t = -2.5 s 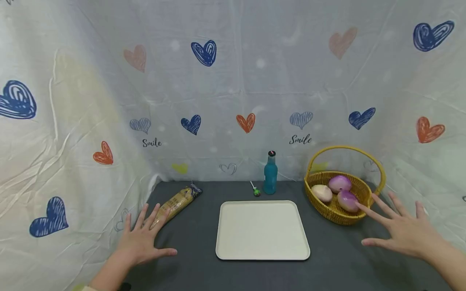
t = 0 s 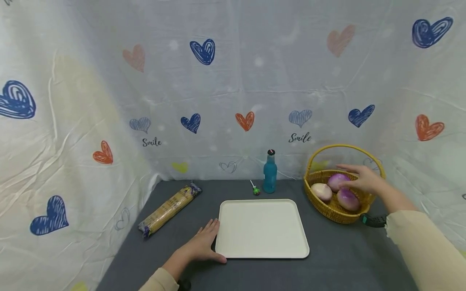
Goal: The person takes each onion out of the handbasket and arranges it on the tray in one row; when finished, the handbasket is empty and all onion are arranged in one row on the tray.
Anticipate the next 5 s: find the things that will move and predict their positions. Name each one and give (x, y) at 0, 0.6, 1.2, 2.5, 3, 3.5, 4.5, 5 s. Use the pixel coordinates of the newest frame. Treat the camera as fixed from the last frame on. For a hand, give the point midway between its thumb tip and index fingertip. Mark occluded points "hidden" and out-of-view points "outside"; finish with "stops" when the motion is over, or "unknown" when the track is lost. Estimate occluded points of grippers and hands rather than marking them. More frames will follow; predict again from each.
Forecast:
purple onion: (339, 182) (339, 182) (338, 182) (336, 175) (332, 177) (323, 181) (283, 186) (266, 195)
right hand: (336, 175) (333, 178) (333, 184) (331, 173) (325, 175) (318, 179) (280, 186) (262, 195)

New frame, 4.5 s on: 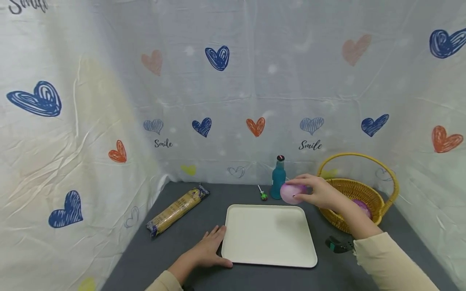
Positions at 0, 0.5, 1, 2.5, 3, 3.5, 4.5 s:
purple onion: (293, 192) (275, 200) (258, 207) (240, 225) stops
right hand: (289, 192) (270, 200) (253, 205) (236, 219) (236, 220) (242, 214) (268, 202)

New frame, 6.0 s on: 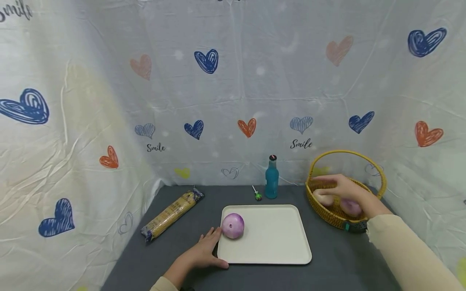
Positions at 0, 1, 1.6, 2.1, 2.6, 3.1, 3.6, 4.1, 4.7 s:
pale white onion: (323, 197) (323, 197) (322, 194) (325, 187) (321, 183) (312, 188) (302, 193) (290, 202) (275, 212)
right hand: (314, 186) (319, 194) (316, 193) (319, 185) (316, 181) (308, 187) (298, 193) (287, 202) (272, 212)

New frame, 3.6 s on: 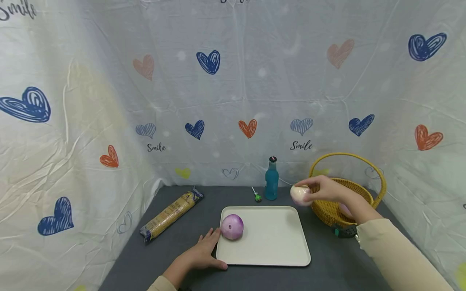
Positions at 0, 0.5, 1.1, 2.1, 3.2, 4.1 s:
pale white onion: (301, 195) (290, 203) (275, 213) (261, 226) stops
right hand: (298, 194) (287, 203) (271, 213) (256, 224) (254, 225) (267, 212)

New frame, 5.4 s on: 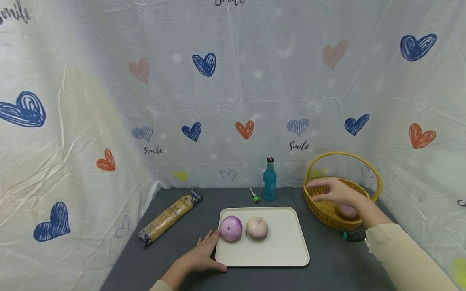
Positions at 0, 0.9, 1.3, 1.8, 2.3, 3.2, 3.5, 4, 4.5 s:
purple onion: (347, 209) (347, 209) (347, 209) (347, 206) (339, 198) (315, 195) (303, 201) (291, 216) (286, 224)
right hand: (307, 193) (328, 197) (337, 202) (341, 204) (332, 198) (307, 195) (296, 201) (284, 217) (278, 224)

